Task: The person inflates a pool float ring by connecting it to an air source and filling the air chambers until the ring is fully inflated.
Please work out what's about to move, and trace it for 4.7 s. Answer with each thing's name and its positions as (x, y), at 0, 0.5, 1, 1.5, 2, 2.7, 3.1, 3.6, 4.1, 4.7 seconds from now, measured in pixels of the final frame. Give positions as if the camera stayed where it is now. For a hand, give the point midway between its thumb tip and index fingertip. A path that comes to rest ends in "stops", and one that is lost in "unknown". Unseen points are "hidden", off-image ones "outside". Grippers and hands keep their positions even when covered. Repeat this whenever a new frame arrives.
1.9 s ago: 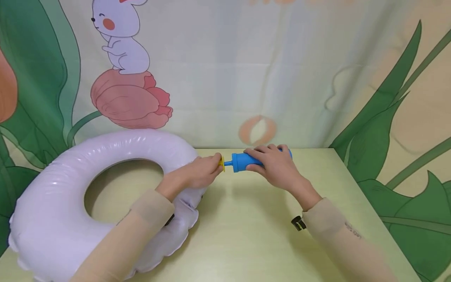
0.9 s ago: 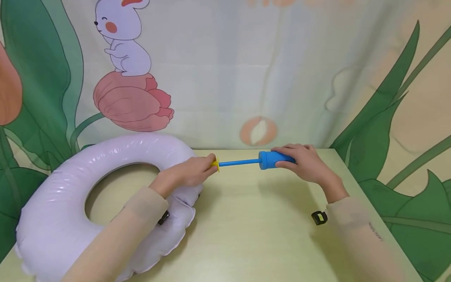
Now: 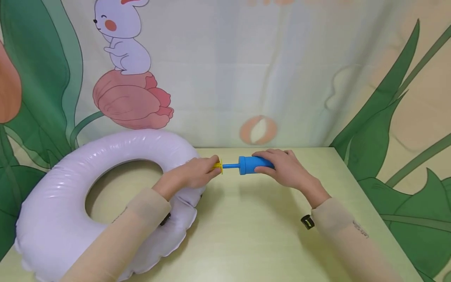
blue hand pump with yellow nozzle: (249, 164) (276, 162) (249, 159) (238, 162) (273, 158) (245, 159) (240, 161) (270, 159) (255, 159) (238, 163)
right hand: (246, 161) (271, 158) (246, 156) (237, 158) (268, 155) (243, 157) (239, 158) (266, 156) (252, 157) (237, 160)

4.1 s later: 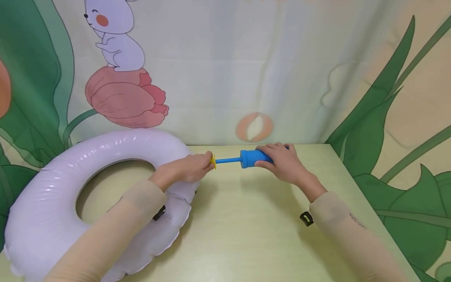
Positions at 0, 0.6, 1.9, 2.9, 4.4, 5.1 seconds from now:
blue hand pump with yellow nozzle: (251, 158) (233, 162) (238, 159) (272, 159) (259, 165) (246, 161)
right hand: (248, 156) (232, 159) (237, 155) (267, 155) (255, 160) (242, 158)

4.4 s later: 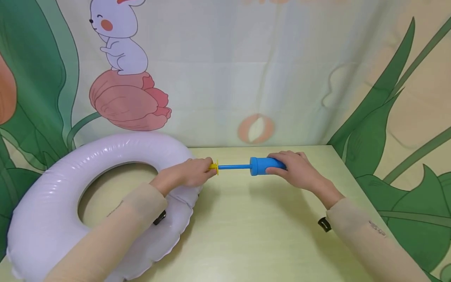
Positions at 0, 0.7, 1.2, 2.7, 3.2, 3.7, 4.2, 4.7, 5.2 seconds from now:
blue hand pump with yellow nozzle: (261, 166) (248, 162) (231, 164) (231, 163) (258, 160) (269, 157) (236, 159) (243, 163) (274, 163)
right hand: (257, 162) (244, 160) (231, 161) (231, 159) (255, 155) (264, 153) (236, 155) (241, 159) (269, 159)

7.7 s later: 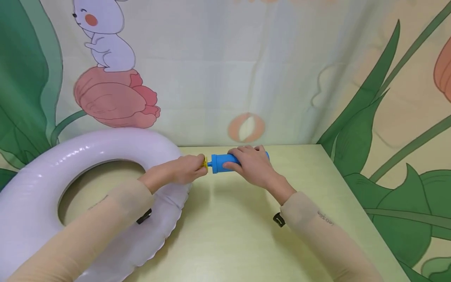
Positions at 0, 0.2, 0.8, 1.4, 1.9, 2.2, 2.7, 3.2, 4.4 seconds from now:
blue hand pump with yellow nozzle: (223, 162) (220, 165) (262, 163) (243, 161) (224, 164) (243, 161) (263, 159) (236, 164) (250, 159)
right hand: (222, 158) (220, 162) (257, 160) (238, 158) (223, 161) (239, 158) (257, 156) (233, 161) (246, 157)

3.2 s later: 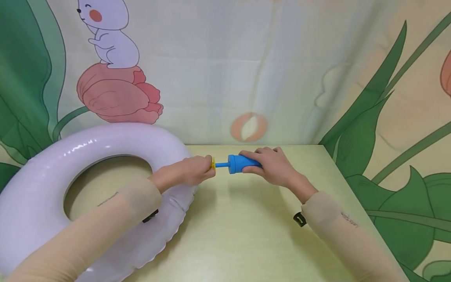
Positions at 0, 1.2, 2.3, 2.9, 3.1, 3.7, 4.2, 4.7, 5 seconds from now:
blue hand pump with yellow nozzle: (239, 163) (252, 159) (266, 160) (236, 159) (225, 161) (262, 160) (246, 159) (221, 163) (243, 161)
left hand: (207, 168) (199, 163) (200, 163) (203, 164) (205, 165) (199, 165) (200, 166) (202, 167) (198, 165)
right hand: (235, 160) (248, 157) (260, 157) (234, 157) (224, 158) (257, 157) (243, 157) (222, 160) (241, 158)

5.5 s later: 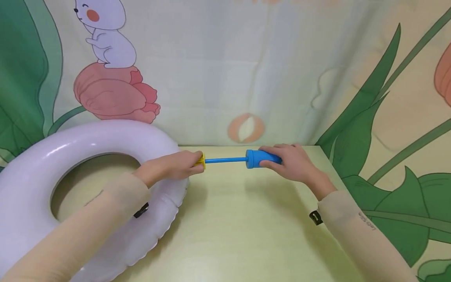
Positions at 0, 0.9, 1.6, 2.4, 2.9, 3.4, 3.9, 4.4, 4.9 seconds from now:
blue hand pump with yellow nozzle: (256, 158) (241, 160) (246, 159) (240, 160) (264, 158) (238, 160) (222, 162) (262, 156) (243, 159)
right hand: (251, 156) (238, 158) (244, 157) (237, 158) (258, 156) (235, 157) (222, 159) (256, 155) (240, 156)

